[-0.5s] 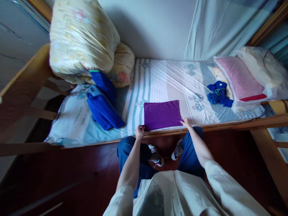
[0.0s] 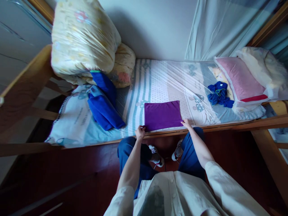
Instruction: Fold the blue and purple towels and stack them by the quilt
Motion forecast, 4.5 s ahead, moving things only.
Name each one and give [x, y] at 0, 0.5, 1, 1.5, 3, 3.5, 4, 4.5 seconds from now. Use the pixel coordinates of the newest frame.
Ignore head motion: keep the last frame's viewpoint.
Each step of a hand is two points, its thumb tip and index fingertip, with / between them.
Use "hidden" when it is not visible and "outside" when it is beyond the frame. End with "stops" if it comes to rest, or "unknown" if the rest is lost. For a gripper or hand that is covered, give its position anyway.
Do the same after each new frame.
left hand: [144, 127]/[144, 127] [150, 130]/[150, 124] [148, 130]/[150, 125] [147, 133]/[151, 127] [144, 127]/[145, 127] [145, 127]/[144, 127] [145, 127]/[145, 128] [148, 129]/[148, 124]
right hand: [180, 121]/[182, 123] [179, 123]/[176, 120] [180, 125]/[176, 121] [180, 126]/[177, 124] [180, 122]/[180, 123] [180, 122]/[181, 124] [180, 123]/[180, 124] [180, 123]/[178, 119]

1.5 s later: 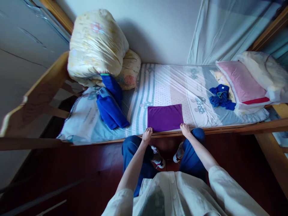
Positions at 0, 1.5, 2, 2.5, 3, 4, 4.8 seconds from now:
left hand: [150, 133]/[153, 128] [147, 127]/[147, 128] [148, 128]/[147, 127] [147, 128]/[147, 128] [151, 129]/[151, 124] [149, 134]/[154, 128] [148, 131]/[150, 127]

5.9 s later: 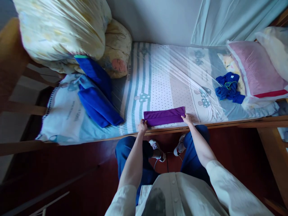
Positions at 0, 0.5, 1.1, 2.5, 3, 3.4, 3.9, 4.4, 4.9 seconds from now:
purple towel: [165, 117] [164, 118] [165, 117] [165, 121] [164, 120] [164, 120] [164, 119] [165, 117] [161, 109]
left hand: [145, 121]/[145, 121] [146, 121]/[145, 120] [146, 122]/[144, 119] [148, 131]/[152, 123] [147, 119]/[145, 119] [146, 120]/[144, 119] [147, 123]/[144, 123] [148, 117]/[144, 115] [149, 105]/[147, 99]
right hand: [181, 116]/[184, 114] [181, 116]/[183, 114] [181, 117]/[183, 115] [183, 124]/[181, 120] [181, 117]/[183, 117] [180, 117]/[184, 116] [180, 117]/[187, 113] [181, 116]/[182, 110] unknown

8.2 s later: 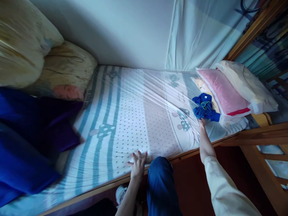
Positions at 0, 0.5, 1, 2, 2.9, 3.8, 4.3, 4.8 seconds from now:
blue towel with green trim: hidden [128, 159] outside outside hidden hidden outside outside
left hand: [140, 162]/[146, 153] [147, 172]/[148, 160] outside unknown

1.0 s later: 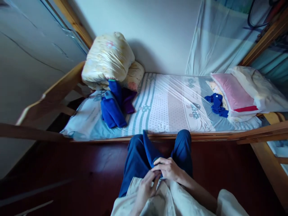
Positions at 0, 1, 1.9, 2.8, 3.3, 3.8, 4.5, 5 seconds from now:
blue towel with green trim: [153, 155] outside outside outside [144, 175] [176, 153] [157, 153] [165, 143]
left hand: [158, 174]/[163, 172] [136, 148]/[139, 145] outside/[171, 204] [144, 179]/[145, 175] [94, 138]/[114, 129] [95, 124]/[109, 120] [77, 137]/[90, 135] [120, 114]/[120, 117]
right hand: [158, 165]/[150, 170] [180, 179]/[178, 152] outside/[171, 208] [177, 192]/[180, 186] [211, 156]/[205, 153] [256, 141]/[248, 139] unknown

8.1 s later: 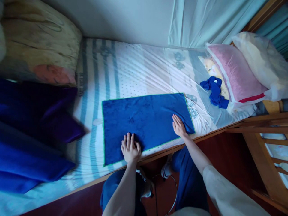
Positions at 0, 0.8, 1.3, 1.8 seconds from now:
left hand: [136, 142]/[133, 132] [136, 141]/[133, 132] [142, 137]/[137, 129] [142, 133]/[145, 125]
right hand: [173, 122]/[171, 116] [161, 129]/[162, 120] stops

